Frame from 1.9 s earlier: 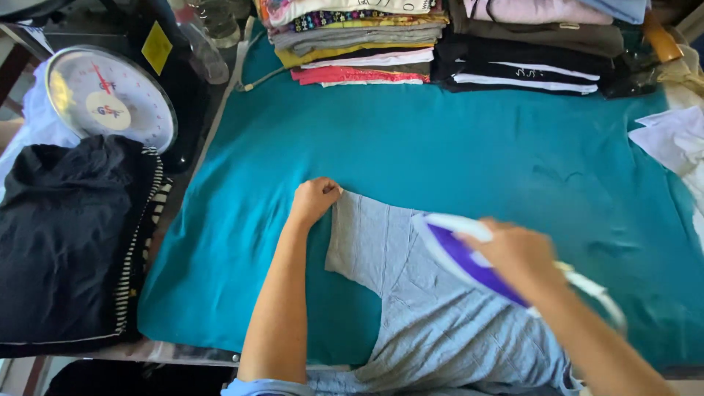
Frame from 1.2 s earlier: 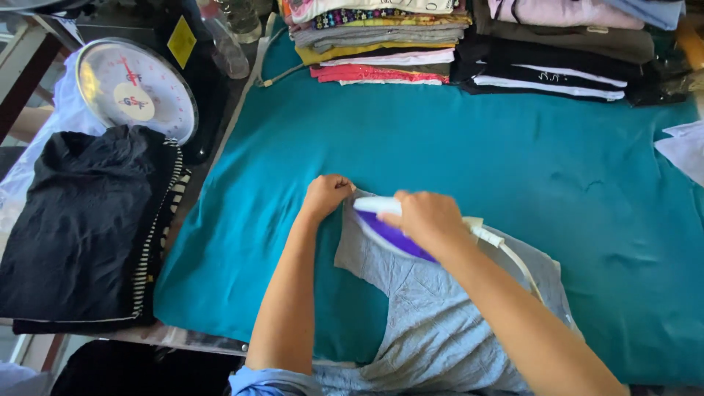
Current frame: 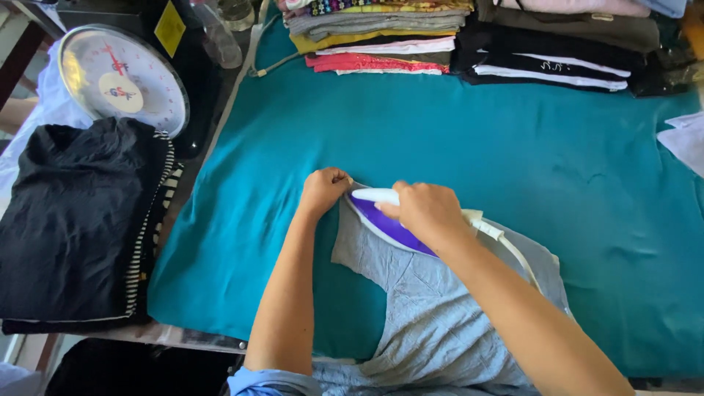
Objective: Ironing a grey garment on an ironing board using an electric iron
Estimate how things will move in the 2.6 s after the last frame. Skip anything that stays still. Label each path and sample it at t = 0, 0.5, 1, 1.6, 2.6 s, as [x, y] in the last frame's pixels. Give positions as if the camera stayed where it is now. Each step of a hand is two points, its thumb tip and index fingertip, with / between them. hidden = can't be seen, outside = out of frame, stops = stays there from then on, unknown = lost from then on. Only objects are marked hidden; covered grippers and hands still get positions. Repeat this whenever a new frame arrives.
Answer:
purple and white electric iron: [407, 220] [466, 275] [466, 248] [394, 263] [398, 248]
right hand: [379, 212]/[400, 202] [440, 270]/[459, 255] [442, 236]/[458, 222] [368, 261]/[387, 248] [368, 246]/[386, 236]

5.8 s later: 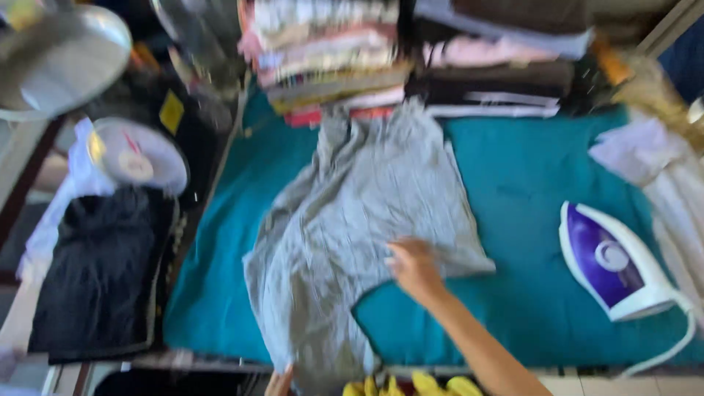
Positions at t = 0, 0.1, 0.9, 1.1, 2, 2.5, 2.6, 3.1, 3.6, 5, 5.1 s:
grey short-sleeved shirt: hidden [362, 223] [370, 281] [381, 282] [373, 241] [390, 288] [386, 286] [382, 287] [383, 281] stops
right hand: [390, 257]/[388, 240] [431, 272]/[431, 260] [576, 296]/[587, 296] [574, 262]/[585, 258] [539, 287]/[526, 272] [554, 383]/[541, 373] [536, 361]/[532, 357] [472, 226]/[481, 221] [477, 228]/[499, 219] [495, 338]/[513, 310] [504, 337]/[521, 310]

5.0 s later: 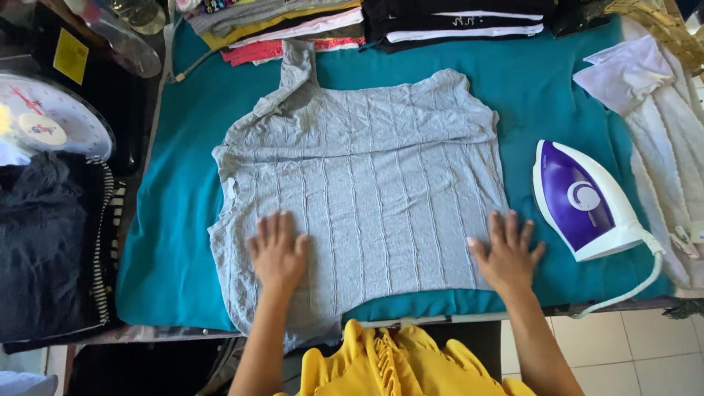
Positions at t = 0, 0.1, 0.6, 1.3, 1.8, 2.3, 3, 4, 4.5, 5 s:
purple and white electric iron: [583, 200] [583, 200] [574, 203] [291, 249] [267, 214] [493, 198] [300, 225] [441, 234] [330, 276] [453, 270]
grey short-sleeved shirt: [363, 192] [364, 191] [361, 202] [360, 185] [367, 191] [359, 194] [355, 178] [353, 195] stops
left hand: [302, 230]/[288, 210] [290, 234]/[272, 215] [395, 316]/[393, 272] [234, 236]/[225, 239] [230, 235]/[215, 235] [223, 235]/[214, 233] [220, 237]/[209, 235] [217, 239]/[209, 236] stops
right hand: [472, 241]/[494, 214] [481, 240]/[501, 214] [581, 179]/[605, 183] [322, 234]/[327, 216] [281, 201]/[296, 187] [512, 173]/[533, 169] [324, 210]/[331, 195] [461, 211]/[475, 200] [351, 275]/[355, 255] [474, 251]/[478, 238]

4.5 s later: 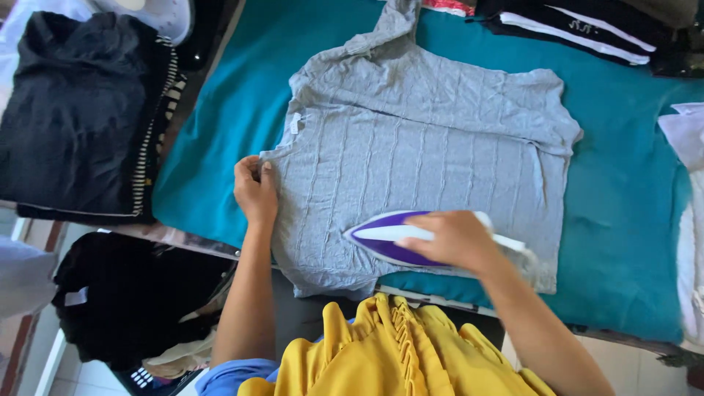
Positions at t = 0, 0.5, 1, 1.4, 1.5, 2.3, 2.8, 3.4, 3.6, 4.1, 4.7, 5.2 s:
purple and white electric iron: [418, 239] [543, 268] [419, 235] [430, 237] [455, 237] [323, 153] [355, 136] [574, 200] [508, 205] [345, 210] [554, 263] [353, 248]
grey short-sleeved shirt: [418, 165] [418, 168] [417, 164] [414, 164] [412, 166] [405, 151] [412, 153] [415, 160] [413, 162] [409, 165] [410, 163] [414, 169]
left hand: [264, 164]/[256, 160] [265, 164]/[256, 161] [272, 199]/[261, 203] [261, 198]/[256, 202] [260, 198]/[256, 201] [257, 201]/[256, 200] [258, 202]/[257, 200] [257, 202]/[253, 201] [255, 204]/[251, 202] [243, 205]/[243, 203] [245, 206]/[243, 206] [248, 208]/[246, 207]
right hand: [409, 243]/[411, 224] [539, 256]/[538, 245] [407, 237]/[407, 220] [426, 233]/[429, 220] [450, 227]/[455, 215] [310, 150]/[317, 133] [338, 121]/[352, 110] [586, 170]/[596, 181] [510, 190]/[514, 184] [326, 205]/[334, 193] [553, 252]/[552, 243] [336, 256]/[342, 238]

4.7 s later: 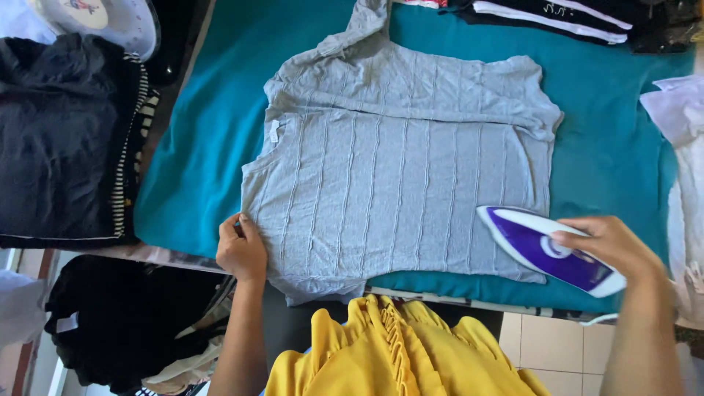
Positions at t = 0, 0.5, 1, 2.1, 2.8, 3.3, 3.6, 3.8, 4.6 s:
purple and white electric iron: [552, 249] [351, 249] [554, 186] [482, 184] [340, 158] [554, 192] [502, 198] [378, 205] [512, 186]
right hand: [549, 238]/[549, 228] [335, 259]/[339, 241] [561, 155]/[575, 165] [477, 163]/[490, 157] [321, 138]/[334, 131] [562, 161]/[568, 180] [500, 177]/[508, 175] [368, 193]/[374, 180] [510, 158]/[524, 165]

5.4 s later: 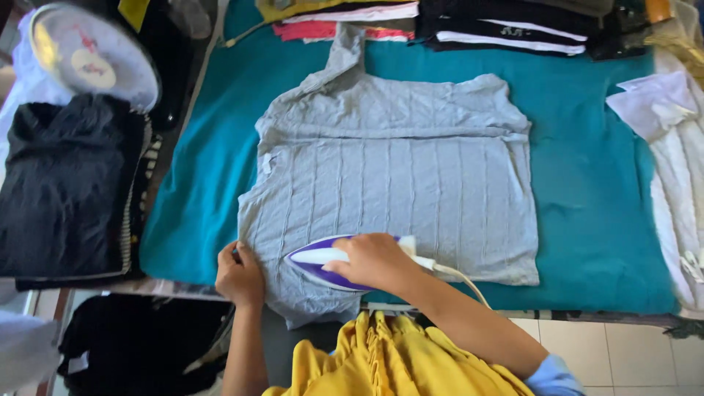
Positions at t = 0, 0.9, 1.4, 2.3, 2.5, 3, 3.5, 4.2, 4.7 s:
purple and white electric iron: [350, 262] [607, 207] [616, 206] [616, 206] [616, 206] [616, 206] [616, 206] [616, 206] [594, 202]
grey short-sleeved shirt: [391, 181] [391, 184] [386, 196] [389, 226] [395, 222] [396, 207] [404, 203] [397, 214] [381, 219]
left hand: [239, 244]/[237, 243] [240, 244]/[236, 244] [235, 272]/[231, 280] [241, 265]/[232, 264] [271, 180]/[250, 166] [275, 137]/[265, 139] [295, 112]/[289, 112] [401, 192]/[392, 162] [405, 226]/[395, 192]
right hand: [333, 264]/[342, 254] [611, 185]/[626, 183] [521, 271]/[540, 258] [523, 239]/[531, 248] [523, 155]/[533, 159] [529, 119]/[540, 120] [530, 125]/[537, 110] [418, 204]/[426, 179] [557, 186]/[612, 172]

